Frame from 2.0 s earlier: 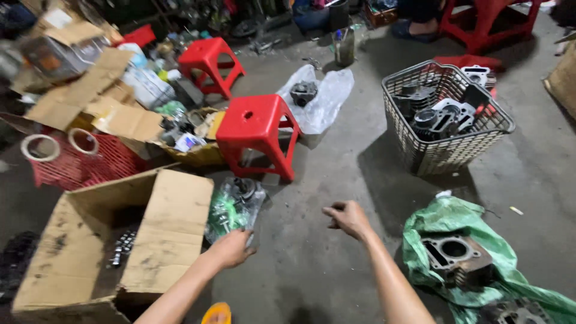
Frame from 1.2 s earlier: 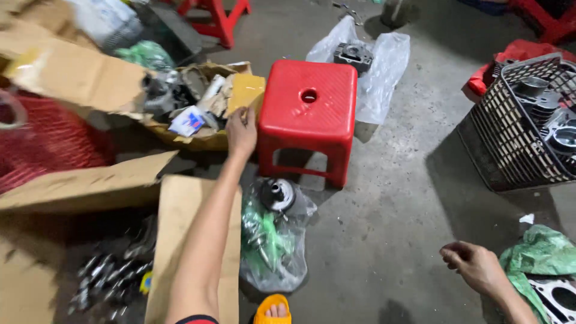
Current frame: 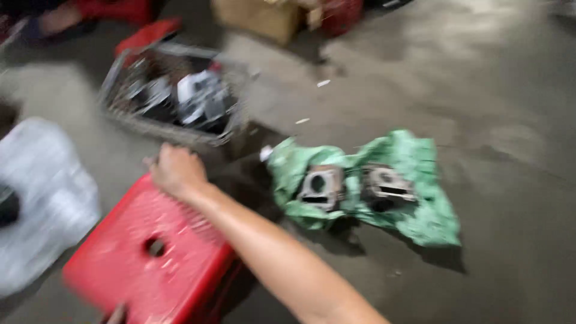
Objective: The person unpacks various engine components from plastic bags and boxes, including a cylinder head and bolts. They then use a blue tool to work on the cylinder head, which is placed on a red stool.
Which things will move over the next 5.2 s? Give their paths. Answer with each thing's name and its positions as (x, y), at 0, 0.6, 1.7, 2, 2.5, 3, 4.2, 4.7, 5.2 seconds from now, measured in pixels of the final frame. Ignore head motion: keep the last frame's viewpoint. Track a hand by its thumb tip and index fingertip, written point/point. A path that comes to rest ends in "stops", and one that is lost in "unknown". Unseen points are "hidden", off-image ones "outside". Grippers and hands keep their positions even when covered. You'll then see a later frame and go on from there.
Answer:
red plastic stool: (157, 257) (188, 225) (214, 247) stops
translucent green plastic bag: outside outside outside outside outside outside hidden hidden (102, 310)
cylinder head with camshafts: hidden hidden outside outside outside outside hidden hidden (123, 307)
left hand: (127, 308)/(122, 309) outside outside outside outside outside unknown
right hand: (142, 170)/(157, 174) (41, 285)/(54, 259) outside/(48, 315) outside/(56, 311) (84, 321)/(65, 308) outside/(69, 311) outside outside (77, 103)/(59, 100)

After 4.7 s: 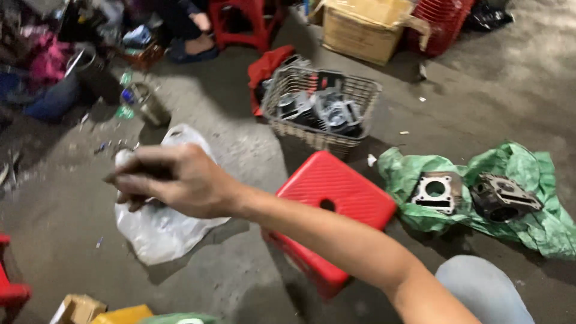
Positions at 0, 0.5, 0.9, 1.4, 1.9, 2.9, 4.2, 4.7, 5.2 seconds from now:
translucent green plastic bag: hidden (295, 259) (361, 189) (363, 214) (355, 219) (375, 218) (371, 227) (371, 220) (366, 221)
cylinder head with camshafts: hidden (310, 257) (370, 188) (369, 217) stops
right hand: (125, 193)/(113, 188) (423, 83)/(411, 81) (372, 112)/(373, 101) (339, 161)/(335, 149) (350, 162)/(361, 154) (341, 159)/(342, 158) (354, 187)/(351, 173) (359, 175)/(355, 172) (360, 187)/(361, 187)

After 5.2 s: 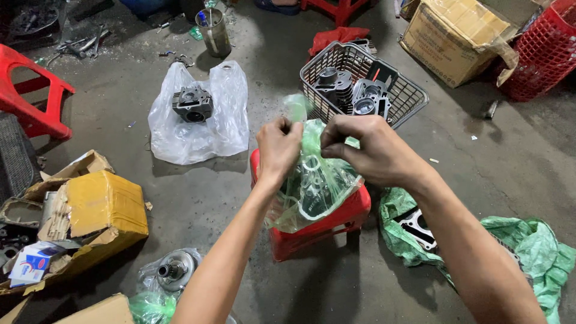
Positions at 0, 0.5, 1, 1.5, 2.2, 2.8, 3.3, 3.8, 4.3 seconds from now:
translucent green plastic bag: (313, 180) (312, 176) (314, 166) (312, 171) (323, 178) (313, 174) (320, 186) (317, 191) (312, 185)
left hand: (300, 128)/(303, 134) (296, 155)/(288, 143) (282, 149)/(286, 132) (273, 160)/(265, 131) (323, 179)/(314, 172) (276, 170)/(244, 149) (260, 197)/(262, 179) (283, 234)/(288, 227) (265, 168)/(262, 155)
right hand: (324, 148)/(325, 149) (346, 135)/(341, 128) (353, 110)/(353, 105) (390, 111)/(393, 92) (350, 159)/(355, 164) (343, 116)/(361, 127) (369, 155)/(364, 161) (370, 197)/(374, 194) (370, 193)/(369, 187)

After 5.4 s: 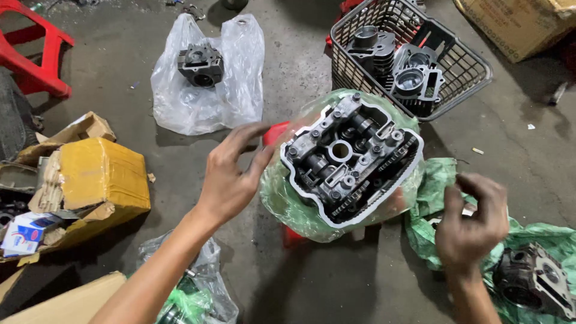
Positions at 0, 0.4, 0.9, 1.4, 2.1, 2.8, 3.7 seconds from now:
translucent green plastic bag: (337, 173) (337, 173) (337, 173) (337, 173) (337, 173) (337, 173) (340, 186)
cylinder head with camshafts: (351, 157) (350, 159) (346, 162) (346, 163) (349, 164) (352, 166) (337, 163)
left hand: (270, 150)/(267, 123) (296, 144)/(301, 132) (299, 149)/(302, 137) (301, 146)/(307, 136) (299, 151)/(308, 139) (300, 151)/(307, 137) (301, 221)/(289, 168)
right hand: (443, 184)/(454, 173) (338, 207)/(369, 180) (338, 215)/(372, 182) (341, 211)/(374, 182) (383, 164)/(411, 133) (396, 161)/(414, 133) (400, 178)/(405, 158)

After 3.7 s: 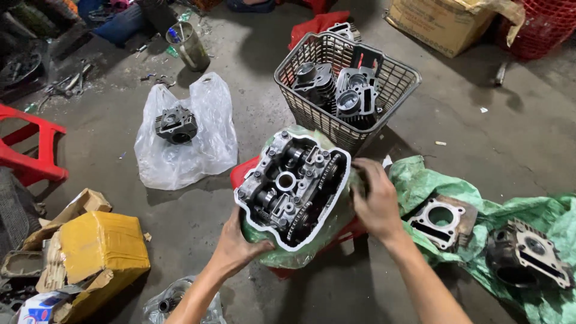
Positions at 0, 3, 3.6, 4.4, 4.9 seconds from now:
translucent green plastic bag: (301, 207) (272, 198) stops
cylinder head with camshafts: (292, 187) (272, 181) stops
right hand: (355, 188)/(353, 169) outside outside (122, 16)/(125, 14) (136, 18)/(137, 18)

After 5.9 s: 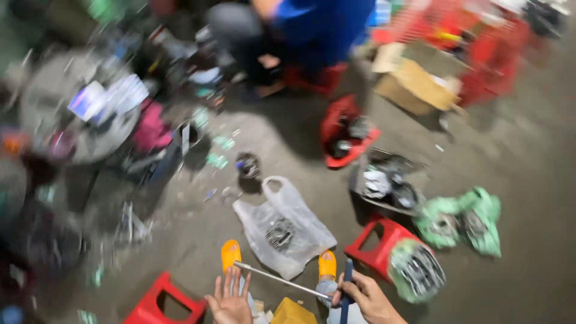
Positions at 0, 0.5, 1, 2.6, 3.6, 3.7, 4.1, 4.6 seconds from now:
blue-handled T-wrench: (320, 293) outside outside outside outside outside (509, 231) (479, 232)
left hand: (205, 297)/(219, 277) (302, 274)/(304, 272) outside outside outside outside (409, 271)/(402, 263) (394, 257)/(391, 256)
right hand: (344, 285)/(338, 287) outside outside outside outside outside (544, 245)/(536, 236) (503, 227)/(496, 217)

